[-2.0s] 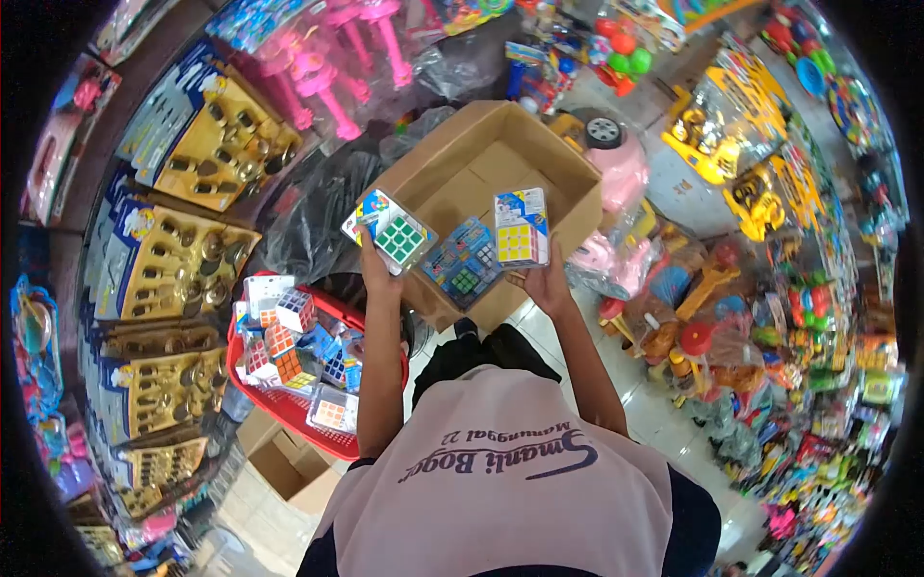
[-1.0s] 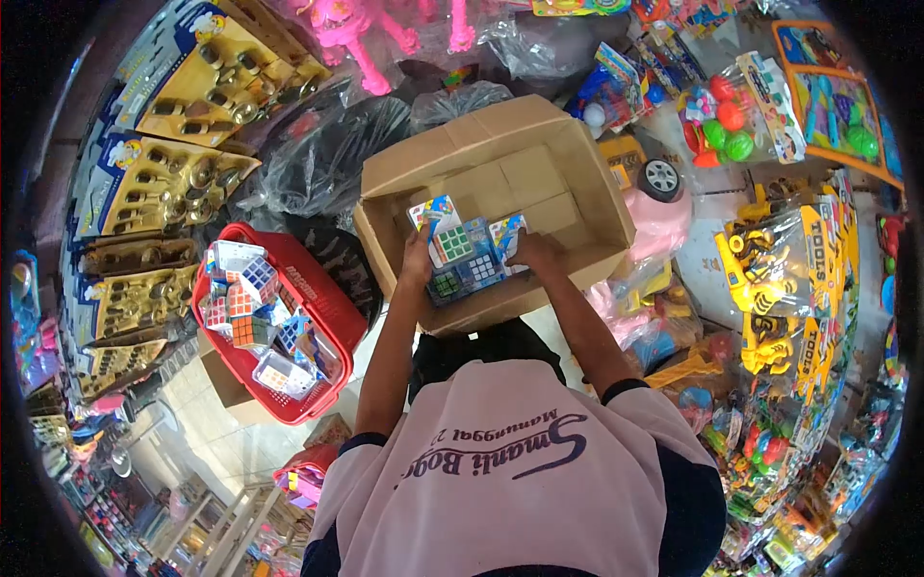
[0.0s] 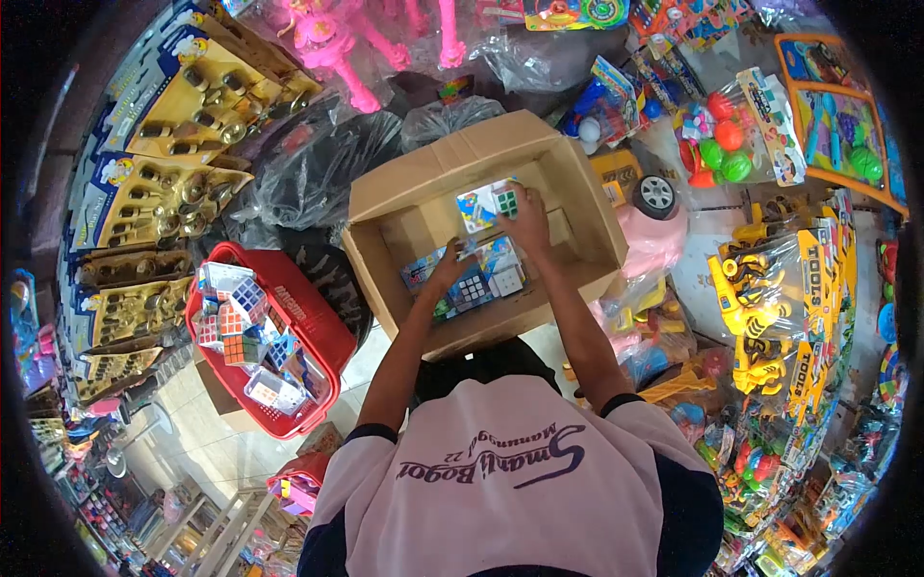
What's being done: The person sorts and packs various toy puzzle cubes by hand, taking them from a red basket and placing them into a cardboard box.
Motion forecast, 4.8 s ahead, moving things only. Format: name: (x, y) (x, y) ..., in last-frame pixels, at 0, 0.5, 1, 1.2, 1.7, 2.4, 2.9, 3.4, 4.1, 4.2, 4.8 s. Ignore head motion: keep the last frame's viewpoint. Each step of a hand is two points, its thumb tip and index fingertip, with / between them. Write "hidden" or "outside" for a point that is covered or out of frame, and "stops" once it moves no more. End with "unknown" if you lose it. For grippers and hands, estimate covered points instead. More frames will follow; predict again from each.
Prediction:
carded puzzle cube with green face: (489, 205) (477, 214) (476, 240) (478, 240) (487, 239) stops
carded puzzle cube with green face: hidden hidden hidden hidden hidden hidden (311, 367) (311, 367) (311, 367) (311, 367) (294, 376)
left hand: (477, 252)/(461, 237) (483, 271)/(470, 244) (478, 267)/(465, 251) (481, 266)/(464, 251) (484, 257)/(467, 241) (479, 262)/(468, 253) (439, 356)/(447, 351) (395, 397)/(390, 388) (351, 464)/(352, 454) (329, 470)/(331, 461) (228, 419)/(229, 407)
right hand: (501, 214)/(511, 185) (486, 216)/(466, 206) (492, 233)/(467, 217) (495, 238)/(475, 215) (491, 275)/(514, 242) (498, 266)/(512, 250) (516, 342)/(511, 342) (471, 382)/(473, 383) (399, 430)/(398, 426) (386, 420)/(385, 417) (276, 420)/(280, 411)

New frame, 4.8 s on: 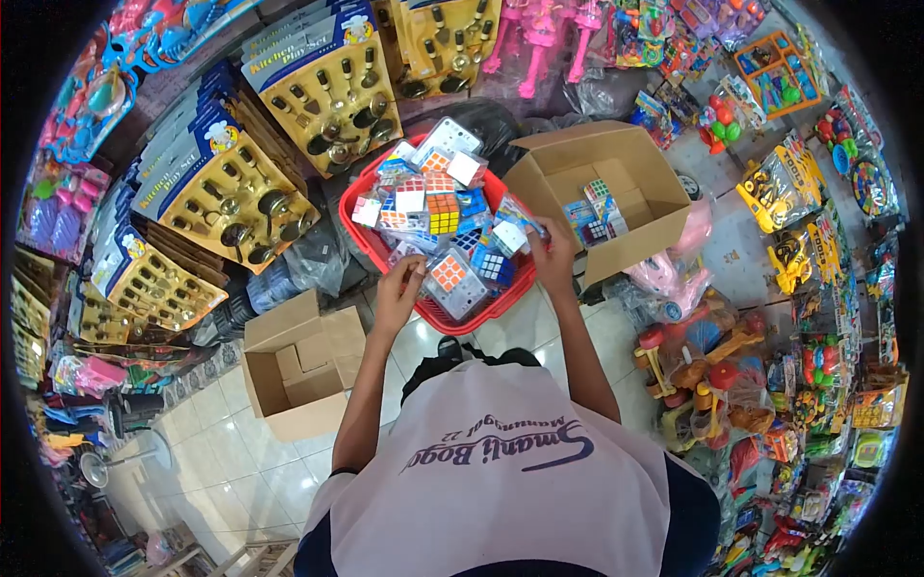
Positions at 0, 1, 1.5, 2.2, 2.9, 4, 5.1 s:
carded puzzle cube with green face: (513, 229) (392, 264) (401, 275) (574, 291) (631, 226) (639, 199) (634, 212)
white-carded puzzle cube with orange face: (455, 281) (451, 280) (456, 281) (617, 289) (655, 215) (599, 170) (620, 164)
left hand: (421, 269)/(423, 260) (366, 253)/(378, 251) (378, 261)/(392, 256) (576, 264)/(583, 268) (630, 213)/(632, 210) (596, 171)/(592, 168) (624, 158)/(621, 157)
right hand: (530, 229)/(533, 222) (463, 273)/(473, 257) (466, 268)/(474, 268) (622, 267)/(616, 261) (675, 249)/(679, 233) (643, 210)/(648, 193) (635, 162)/(629, 161)

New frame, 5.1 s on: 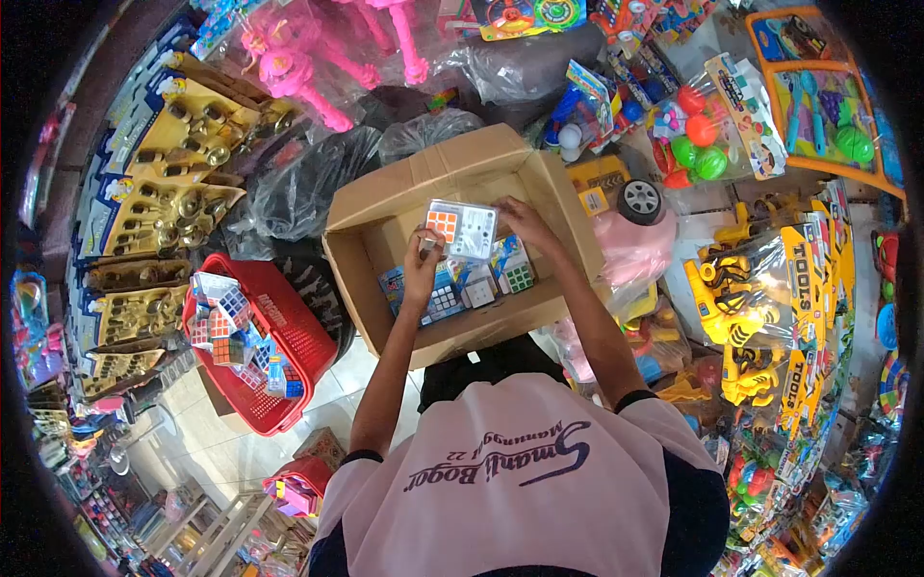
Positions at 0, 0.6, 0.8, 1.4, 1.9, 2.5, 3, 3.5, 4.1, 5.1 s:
white-carded puzzle cube with orange face: (459, 229) (476, 203) (480, 197) (489, 216) (486, 231) (487, 230) stops
left hand: (441, 241)/(437, 238) (470, 209)/(463, 189) (485, 207)/(474, 180) (460, 253)/(456, 222) (461, 253)/(456, 222) (458, 254)/(451, 222) (437, 368)/(442, 365) (404, 411)/(406, 408) (348, 447)/(346, 436) (202, 358)/(190, 345)
right hand: (498, 213)/(493, 209) (483, 225)/(475, 181) (483, 213)/(488, 176) (482, 221)/(502, 186) (480, 236)/(493, 203) (481, 233)/(499, 207) (525, 336)/(524, 334) (455, 372)/(462, 366) (367, 419)/(373, 414) (223, 328)/(222, 301)

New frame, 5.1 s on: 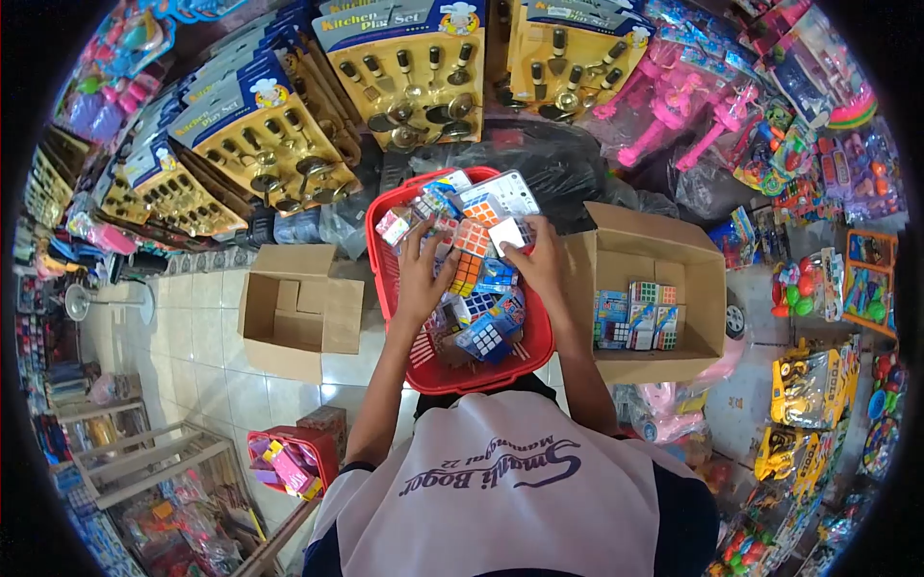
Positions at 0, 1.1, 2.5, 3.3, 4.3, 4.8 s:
wrapped puzzle cube with white label: (507, 237) (393, 272) (433, 330) (622, 371) (682, 333) (671, 326)
wrapped puzzle cube with red face: (472, 237) (429, 233) (441, 292) (633, 334) (679, 321) hidden
wrapped puzzle cube with green face: (430, 212) (430, 212) (484, 235) (651, 362) (702, 328) (680, 332)
left hand: (454, 257)/(445, 233) (401, 294)/(390, 258) (431, 354)/(436, 312) (612, 390)/(625, 353) (682, 342)/(680, 324) (676, 336)/(668, 320)
right hand: (506, 245)/(528, 219) (426, 249)/(435, 221) (489, 248)/(513, 230) (656, 367)/(664, 350) (699, 336)/(707, 324) (681, 335)/(680, 328)

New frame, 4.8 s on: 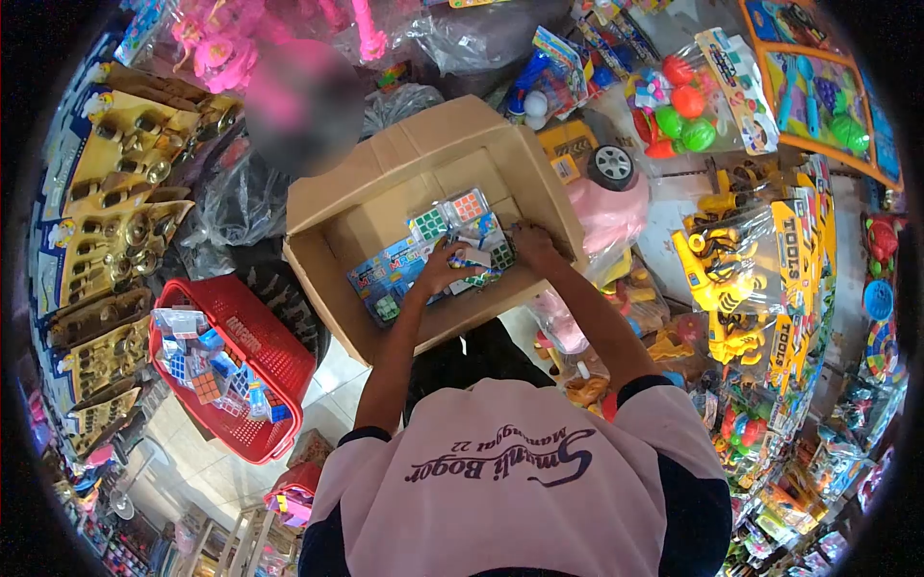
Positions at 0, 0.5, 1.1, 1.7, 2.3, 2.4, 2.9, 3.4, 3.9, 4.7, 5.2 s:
wrapped puzzle cube with white label: (471, 260) (481, 257) (490, 254) (485, 242) (490, 246) (491, 240) (501, 208) (507, 209) stops
wrapped puzzle cube with red face: hidden hidden (504, 205) hidden hidden hidden (518, 233) stops
wrapped puzzle cube with green face: (514, 238) (517, 237) (528, 255) stops
left hand: (479, 272)/(470, 248) (486, 274)/(478, 245) (499, 271)/(489, 244) (501, 272)/(487, 247) (498, 264)/(487, 238) (501, 257)/(489, 226) (512, 246)/(490, 210) (523, 312)/(528, 276) (522, 303)/(531, 276) (500, 370)/(499, 362) (425, 389)/(422, 385)
right hand: (519, 239)/(517, 229) (514, 235)/(509, 222) (500, 218)/(502, 188) (500, 228)/(505, 211) (504, 223)/(508, 218) (500, 223)/(506, 219) (502, 205)/(511, 180) (504, 216)/(499, 192) (511, 213)/(510, 200) (543, 350)/(539, 344) (486, 356)/(487, 355)

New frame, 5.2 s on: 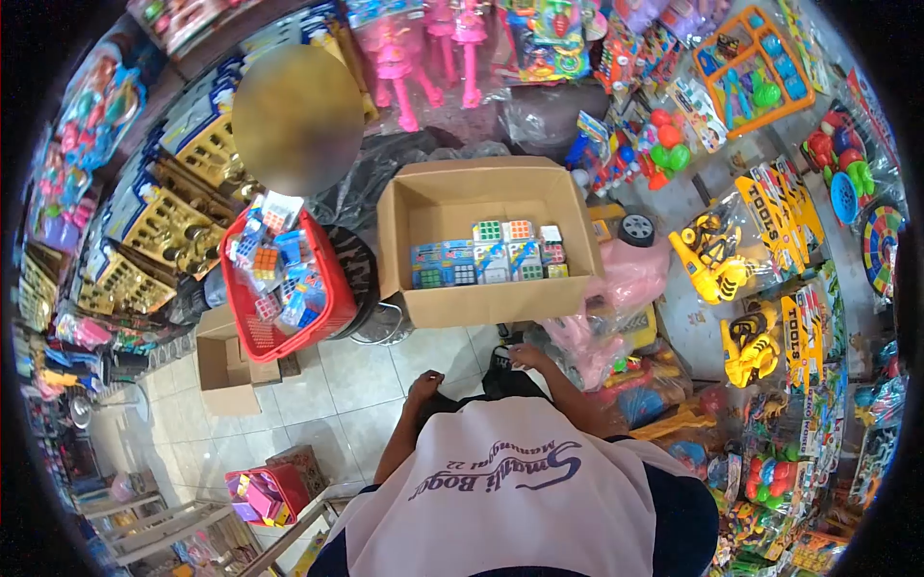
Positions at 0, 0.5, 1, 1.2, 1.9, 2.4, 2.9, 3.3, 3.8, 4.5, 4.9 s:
black puzzle cube with orange and yellow faces: (266, 263) (266, 263) (266, 263) (266, 263) (248, 262) (221, 265) (216, 268) (214, 281) (209, 284) (202, 288) (222, 298)
wrapped black puzzle cube with white and red faces: hidden (256, 225) (256, 225) (256, 225) (256, 225) (252, 224) (239, 222) (223, 253) (210, 265) (202, 269) (231, 270)
wrapped puzzle cube with white face and label: hidden (236, 247) (236, 247) (236, 247) (236, 247) (236, 247) (236, 247) (237, 246) (237, 245) (236, 243) (261, 278)
left hand: (443, 375)/(440, 377) (359, 410)/(360, 407) (257, 378)/(263, 373) (229, 329)/(233, 322) (237, 274)/(234, 254) (210, 269)/(206, 251) (205, 265)/(208, 252) (199, 290)/(206, 263) (189, 291)/(203, 268) (184, 294)/(195, 272) (198, 303)/(218, 275)
right hand: (508, 353)/(509, 356) (414, 388)/(418, 390) (294, 346)/(297, 349) (265, 287)/(269, 275) (234, 259)/(232, 241) (239, 236)/(240, 216) (226, 235)/(226, 217) (207, 255)/(213, 244) (215, 248)/(213, 235) (210, 250)/(216, 226) (225, 280)/(236, 251)

